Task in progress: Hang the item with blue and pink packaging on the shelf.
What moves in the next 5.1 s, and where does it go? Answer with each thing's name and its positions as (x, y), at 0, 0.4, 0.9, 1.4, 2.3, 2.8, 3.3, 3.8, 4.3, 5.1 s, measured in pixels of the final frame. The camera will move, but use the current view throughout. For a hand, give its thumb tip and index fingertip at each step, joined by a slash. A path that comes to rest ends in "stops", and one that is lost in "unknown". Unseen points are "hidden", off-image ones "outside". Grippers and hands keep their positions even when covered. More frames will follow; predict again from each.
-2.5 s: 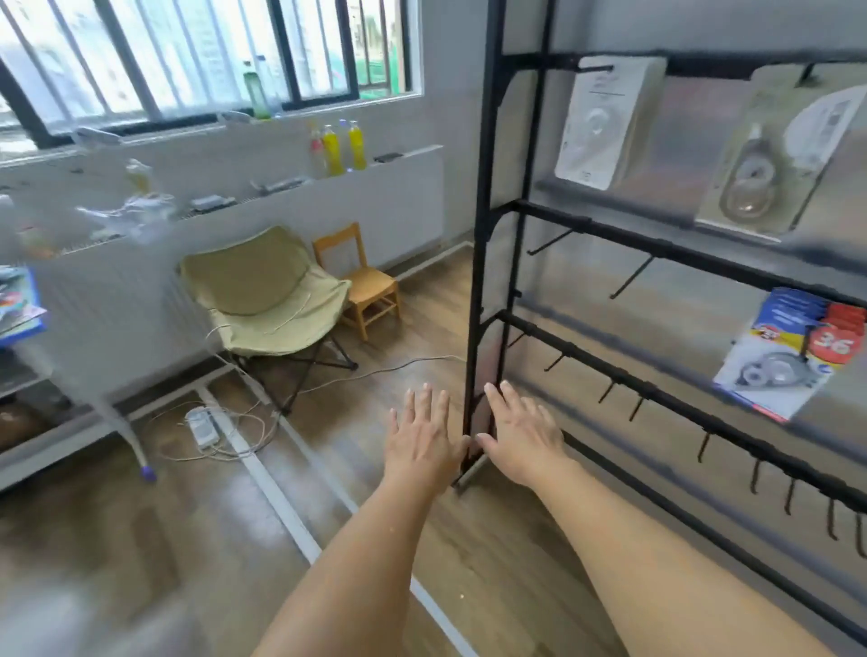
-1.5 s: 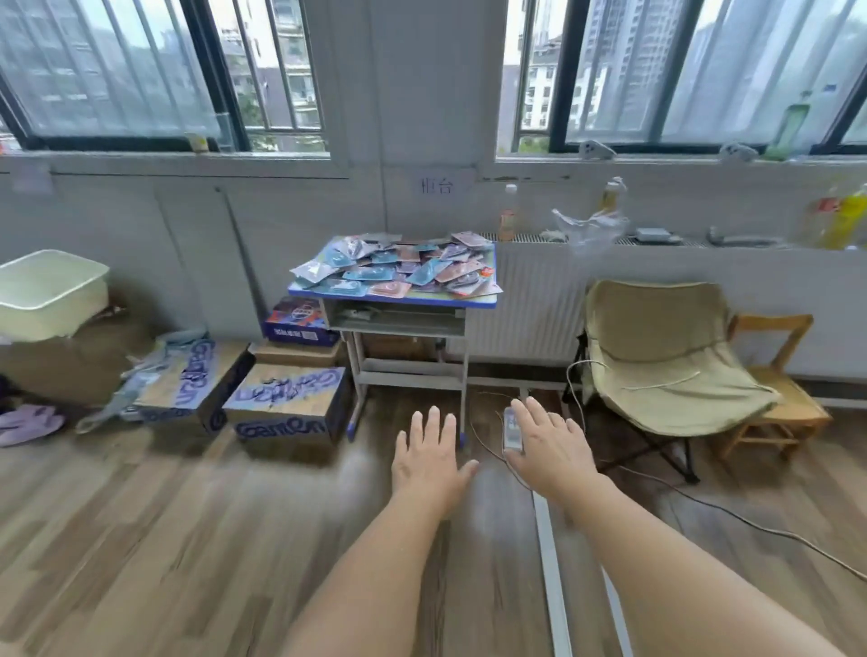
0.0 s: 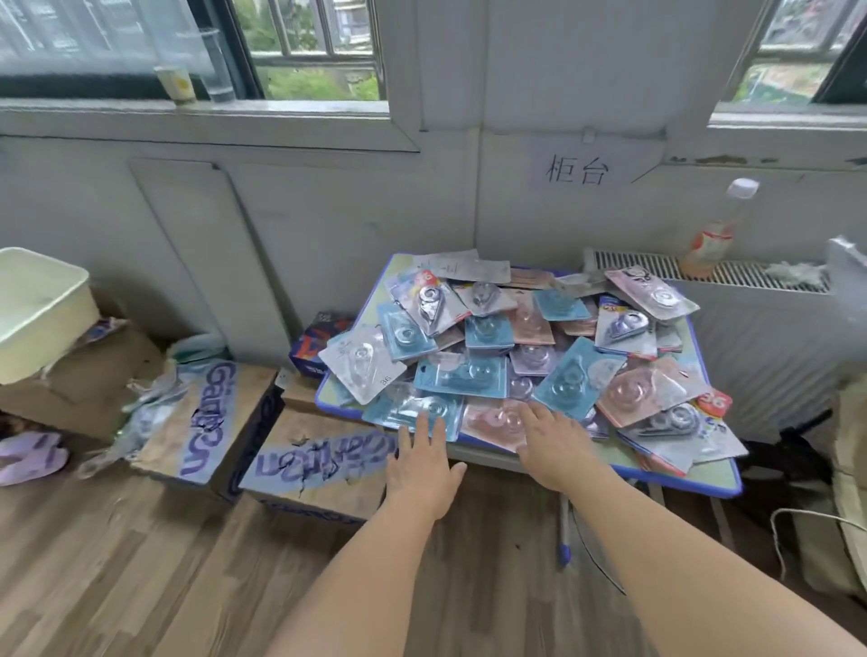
blue correction tape pack: (410, 408) (410, 408) (412, 412) (419, 412) (416, 430) (429, 445) (598, 525) outside hidden hidden
pink correction tape pack: (494, 423) (494, 423) (492, 430) (493, 432) (502, 448) (533, 475) (735, 605) outside hidden hidden
left hand: (460, 457)/(436, 410) (454, 422)/(425, 390) (451, 422)/(429, 394) (441, 439)/(442, 399) (442, 469)/(451, 427) (463, 489)/(466, 454) (648, 621)/(645, 556) outside unknown
right hand: (521, 435)/(516, 399) (501, 434)/(505, 396) (509, 437)/(509, 411) (506, 450)/(518, 423) (507, 477)/(528, 428) (532, 506)/(563, 462) (718, 635)/(806, 617) outside unknown

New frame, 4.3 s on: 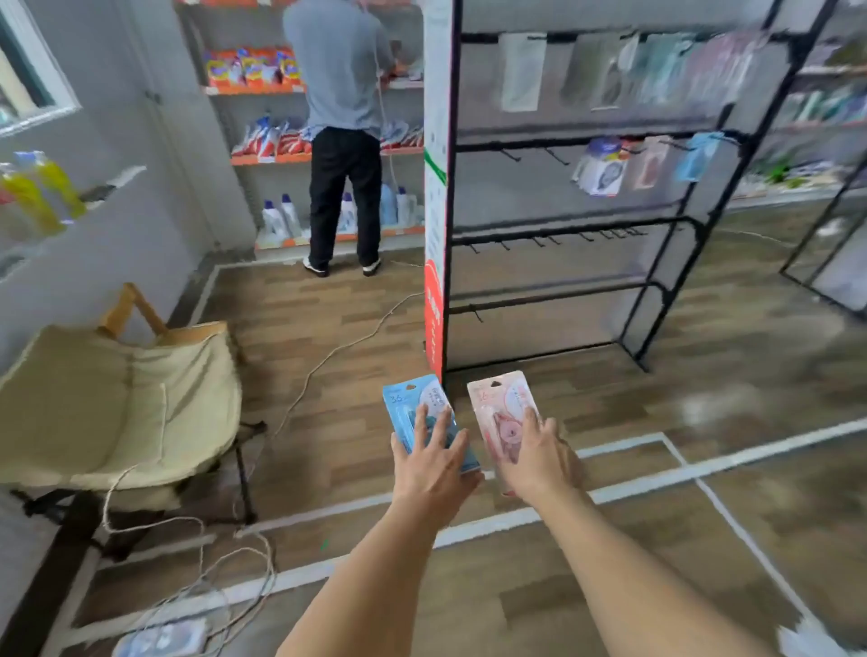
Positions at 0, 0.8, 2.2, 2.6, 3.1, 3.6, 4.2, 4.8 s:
blue correction tape pack: (427, 423) (652, 331) (687, 196) (667, 177) (660, 169) (686, 162) (752, 178) (734, 179)
pink correction tape pack: (507, 424) (729, 348) (736, 192) (703, 178) (689, 177) (678, 152) stops
left hand: (481, 466)/(463, 428) (694, 370)/(685, 342) (723, 213)/(715, 197) (701, 191)/(692, 175) (695, 181)/(685, 165) (715, 189)/(712, 161) (766, 164)/(745, 148) (744, 166)/(725, 155)
right hand: (494, 446)/(528, 401) (720, 359)/(753, 336) (740, 196)/(755, 177) (704, 183)/(719, 159) (689, 183)/(703, 157) (723, 151)/(712, 157) (767, 174)/(769, 168) (751, 166)/(749, 169)

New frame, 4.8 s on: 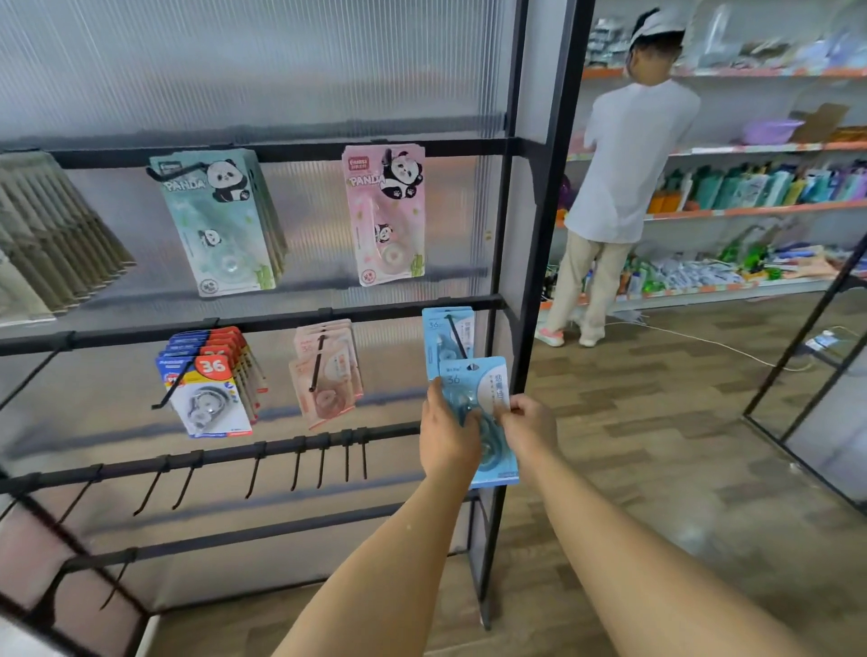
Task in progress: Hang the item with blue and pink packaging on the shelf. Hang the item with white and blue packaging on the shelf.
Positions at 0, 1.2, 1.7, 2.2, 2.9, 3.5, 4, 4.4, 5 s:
blue correction tape pack: (480, 419) (456, 361) (456, 351) (456, 351) (456, 351) hidden hidden hidden hidden
pink correction tape pack: (322, 389) (322, 389) (322, 389) (321, 363) (330, 372) (330, 372) hidden hidden hidden
left hand: (470, 409)/(440, 376) (448, 365)/(420, 338) (351, 418)/(319, 395) (331, 372)/(290, 345) (307, 430)/(276, 393) outside unknown
right hand: (495, 404)/(491, 412) (457, 368)/(477, 327) (406, 408)/(399, 390) (332, 371)/(337, 360) (338, 413)/(335, 376) outside unknown

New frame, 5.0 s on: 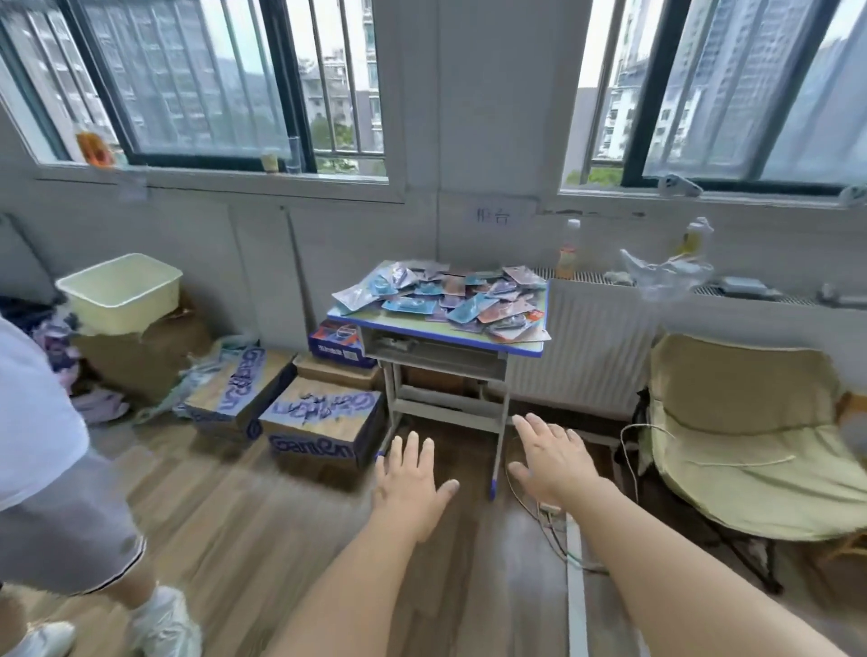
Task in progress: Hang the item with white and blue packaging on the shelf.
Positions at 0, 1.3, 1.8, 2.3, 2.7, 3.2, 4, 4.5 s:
white correction tape pack: (355, 295) (355, 295) (355, 293) (355, 297) (357, 310) (359, 312) (413, 298) (471, 324)
blue correction tape pack: (410, 305) (410, 305) (406, 304) (405, 306) (402, 308) (405, 310) (458, 298) (503, 347)
left hand: (451, 471)/(426, 429) (382, 302)/(370, 292) (357, 297)/(358, 282) (361, 297)/(357, 288) (357, 313)/(360, 295) (357, 317)/(361, 301) (409, 302)/(420, 285) (464, 327)/(487, 313)
right hand: (506, 456)/(514, 408) (421, 302)/(419, 291) (412, 305)/(412, 293) (416, 305)/(414, 299) (408, 309)/(412, 301) (407, 316)/(417, 303) (449, 305)/(480, 291) (485, 347)/(522, 350)

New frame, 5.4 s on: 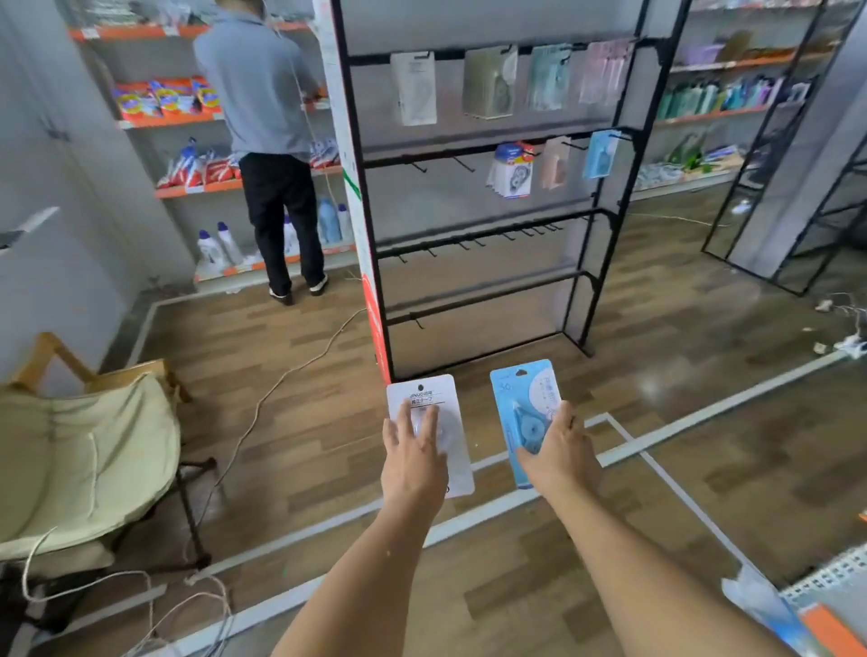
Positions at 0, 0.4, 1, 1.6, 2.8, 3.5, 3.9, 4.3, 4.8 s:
white correction tape pack: (429, 433) (539, 349) (596, 271) (642, 214) (619, 162) (618, 166) (618, 173) (589, 175) (527, 161)
blue correction tape pack: (530, 420) (624, 359) (664, 283) (692, 217) (641, 164) (628, 161) (633, 148) (626, 151) (626, 151)
left hand: (430, 449)/(431, 397) (541, 361)/(542, 323) (598, 280)/(601, 254) (645, 220)/(643, 200) (622, 172)/(617, 150) (619, 172)/(615, 155) (620, 179)/(615, 162) (591, 184)/(583, 164) (529, 168)/(519, 145)
right hand: (518, 441)/(562, 403) (608, 373)/(653, 349) (650, 290)/(689, 274) (686, 220)/(718, 194) (642, 168)/(656, 146) (634, 167)/(643, 150) (631, 163)/(630, 153) (596, 169)/(594, 153) (530, 153)/(527, 136)

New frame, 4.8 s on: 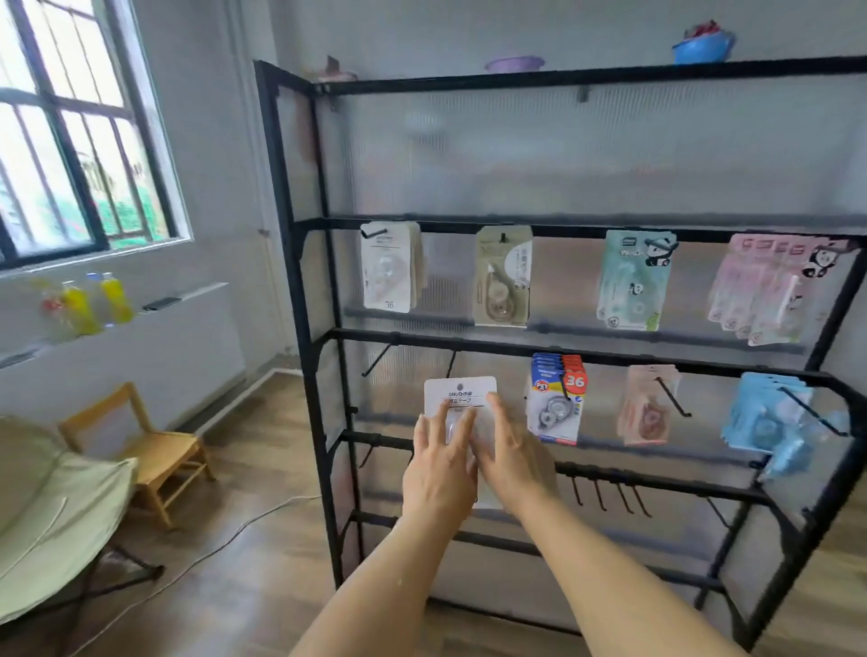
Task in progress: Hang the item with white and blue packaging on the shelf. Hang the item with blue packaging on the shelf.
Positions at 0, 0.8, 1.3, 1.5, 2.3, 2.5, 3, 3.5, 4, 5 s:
white correction tape pack: (462, 436) (353, 297) (354, 269) (360, 272) (379, 263) (379, 262) (379, 268) (379, 268) hidden hidden
left hand: (472, 448)/(468, 397) (363, 317)/(357, 275) (359, 280)/(353, 242) (364, 282)/(359, 246) (387, 289)/(381, 246) (385, 295)/(379, 253) (350, 384)/(334, 354) (167, 525)/(124, 508) outside unknown
right hand: (470, 424)/(486, 386) (364, 294)/(384, 264) (362, 255)/(385, 232) (369, 259)/(390, 234) (386, 265)/(403, 238) (386, 274)/(405, 242) (359, 373)/(368, 332) (189, 521)/(193, 467) outside outside

